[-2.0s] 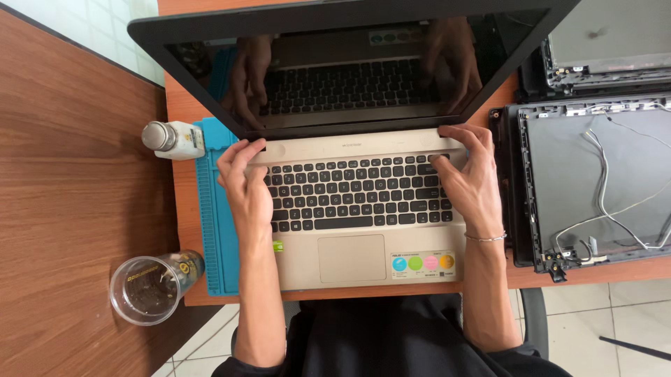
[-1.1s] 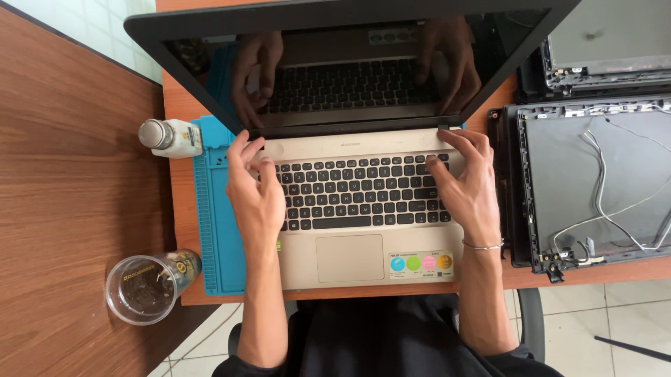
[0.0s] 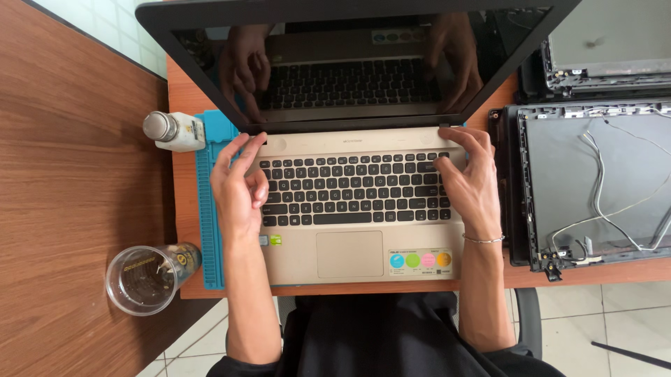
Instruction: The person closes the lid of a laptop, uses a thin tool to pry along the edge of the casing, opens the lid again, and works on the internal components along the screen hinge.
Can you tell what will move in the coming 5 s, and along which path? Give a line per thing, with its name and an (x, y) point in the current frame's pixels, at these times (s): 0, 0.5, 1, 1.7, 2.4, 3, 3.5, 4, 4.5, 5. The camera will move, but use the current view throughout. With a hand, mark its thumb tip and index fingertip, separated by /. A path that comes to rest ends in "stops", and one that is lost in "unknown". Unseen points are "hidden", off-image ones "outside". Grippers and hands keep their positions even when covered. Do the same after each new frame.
black ASUS laptop: (354, 153) (354, 153) (354, 153) (354, 153) (354, 153) (348, 163) (359, 183) (356, 178) (358, 155) (349, 170)
left hand: (250, 150)/(246, 135) (286, 176)/(273, 153) (354, 286)/(351, 241) (354, 283)/(352, 245) (306, 271)/(292, 248) (266, 260)/(244, 254) (262, 223)/(226, 191) (184, 109)/(175, 70) (190, 81)/(185, 70) (192, 158)/(184, 130)
right hand: (441, 163)/(440, 137) (424, 180)/(438, 142) (398, 287)/(389, 238) (401, 285)/(391, 251) (445, 273)/(473, 244) (449, 274)/(469, 247) (450, 237)/(484, 197) (545, 111)/(534, 74) (549, 94)/(532, 77) (581, 147)/(526, 125)

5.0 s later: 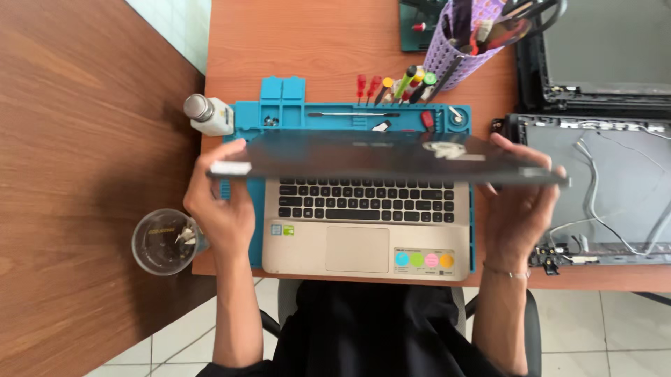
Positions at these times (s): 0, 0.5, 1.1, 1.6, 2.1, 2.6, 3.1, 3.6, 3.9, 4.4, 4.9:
black ASUS laptop: (369, 183) (371, 201) (369, 212) (366, 212) (365, 212) (367, 209) (381, 191) (388, 183) (382, 176) (350, 169) (354, 170)
left hand: (240, 167)/(238, 143) (253, 224)/(248, 202) (256, 268)/(268, 238) (281, 287)/(276, 243) (286, 282)/(277, 245) (278, 259)/(255, 239) (274, 213)/(247, 198) (272, 193)/(242, 170) (274, 189)/(241, 157) (273, 187)/(197, 168) (276, 192)/(200, 173)
right hand: (560, 173)/(516, 154) (510, 224)/(501, 196) (456, 257)/(477, 220) (451, 257)/(478, 224) (448, 261)/(477, 234) (485, 254)/(496, 226) (529, 223)/(521, 193) (536, 204)/(538, 179) (492, 188)/(508, 190) (431, 196)/(446, 191) (434, 202)/(453, 198)

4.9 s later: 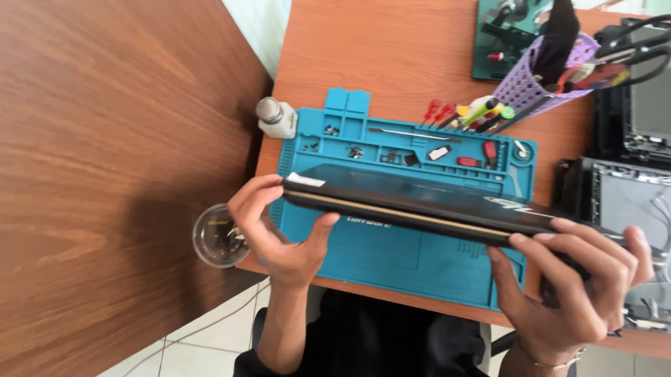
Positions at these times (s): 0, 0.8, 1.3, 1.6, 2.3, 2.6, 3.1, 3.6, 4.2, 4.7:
black ASUS laptop: (417, 204) (440, 220) (439, 224) (438, 222) (442, 213) (424, 220) (418, 226) stops
left hand: (340, 217)/(272, 188) (350, 240)/(315, 201) (330, 220)/(325, 206) (332, 218)/(325, 209) (340, 231)/(326, 225) (322, 240)/(323, 243) (314, 260)/(335, 247) (322, 276)/(339, 258) (334, 284)/(345, 249) (373, 209)/(374, 190)
right hand: (494, 250)/(519, 252) (513, 280)/(588, 266) (538, 259)/(597, 263) (545, 257)/(599, 265) (547, 249)/(600, 254) (538, 319)/(569, 260) (516, 294)/(540, 262) (504, 280)/(536, 251) (495, 271)/(537, 242) (476, 224)/(505, 185)

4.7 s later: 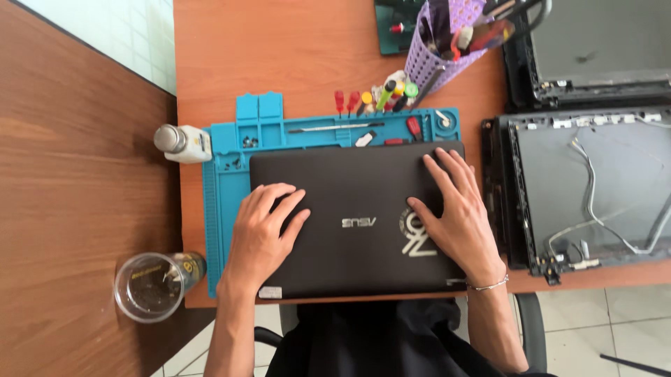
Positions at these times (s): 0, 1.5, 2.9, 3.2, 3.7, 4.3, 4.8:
black ASUS laptop: (359, 221) (359, 221) (359, 221) (359, 221) (358, 221) (365, 218) (373, 210)
thin metal pry tool: (335, 127) (299, 145) (233, 245) (240, 263) (237, 257) (217, 257) (209, 247)
left hand: (306, 213)/(301, 194) (275, 151)/(274, 154) (235, 248)/(249, 252) (260, 250)/(249, 242) (263, 252)/(250, 242) (234, 259)/(237, 232) (240, 253)/(226, 207)
right hand: (412, 201)/(428, 156) (413, 204)/(434, 152) (433, 242)/(458, 199) (436, 245)/(463, 201) (447, 250)/(472, 211) (498, 256)/(515, 211) (510, 237)/(521, 182)

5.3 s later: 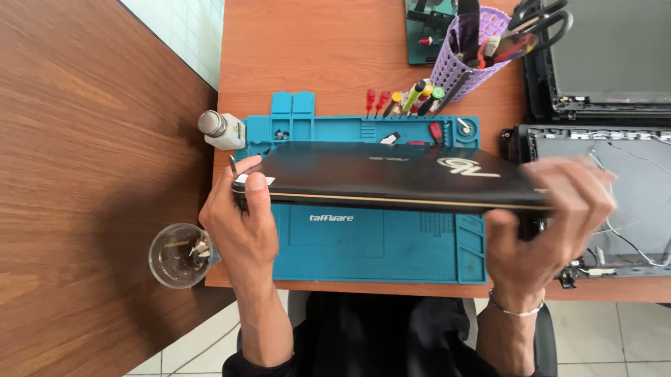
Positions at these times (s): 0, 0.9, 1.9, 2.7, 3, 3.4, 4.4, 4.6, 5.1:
black ASUS laptop: (393, 178) (392, 168) (394, 164) stops
thin metal pry tool: (235, 176) (184, 185) (257, 190) (262, 176) (261, 174) (259, 179) (252, 189) (253, 188) (259, 199)
left hand: (257, 171)/(257, 160) (190, 192)/(208, 178) (341, 188)/(345, 174) (343, 179)/(347, 169) (340, 182)/(348, 167) (338, 185)/(347, 169) (347, 179)/(347, 179) (353, 173)/(355, 173) (348, 173)/(348, 170)
right hand: (483, 215)/(526, 173) (433, 193)/(449, 170) (430, 190)/(450, 168) (434, 187)/(452, 163) (434, 188)/(450, 165) (435, 188)/(451, 164) (432, 187)/(446, 160) stops

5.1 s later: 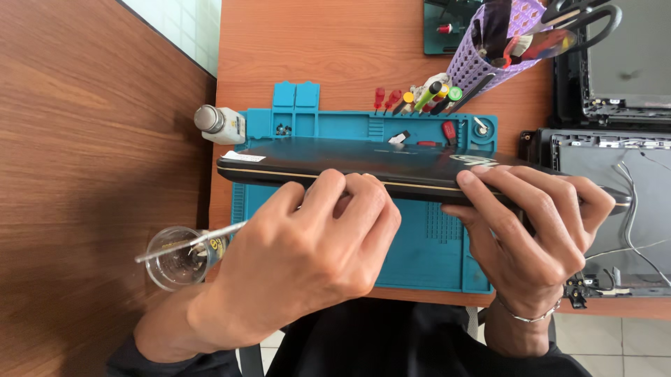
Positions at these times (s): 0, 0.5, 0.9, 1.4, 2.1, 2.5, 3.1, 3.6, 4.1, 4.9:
black ASUS laptop: (398, 173) (400, 173) (400, 173) (399, 173) (397, 171) (392, 175) (382, 187) (382, 213) (385, 221) (390, 220)
thin metal pry tool: (252, 222) (246, 195) (244, 217) (242, 198) (228, 210) (175, 235) (217, 231) (223, 273) (265, 330) (251, 288)
left hand: (351, 194)/(351, 191) (340, 204)/(347, 195) (342, 193)/(342, 191) (336, 203)/(346, 195) (309, 199)/(321, 181) (207, 183)/(206, 173) (239, 209)/(241, 189) (247, 256)/(247, 229) (249, 274)/(256, 234) (274, 278)/(257, 239)
right hand: (445, 203)/(464, 177) (441, 203)/(460, 179) (441, 203)/(460, 177) (441, 202)/(462, 175) (442, 204)/(464, 183) (452, 209)/(470, 192) (453, 233)/(521, 197) (470, 264)/(534, 233) (501, 281)/(550, 232) (493, 291)/(533, 241)

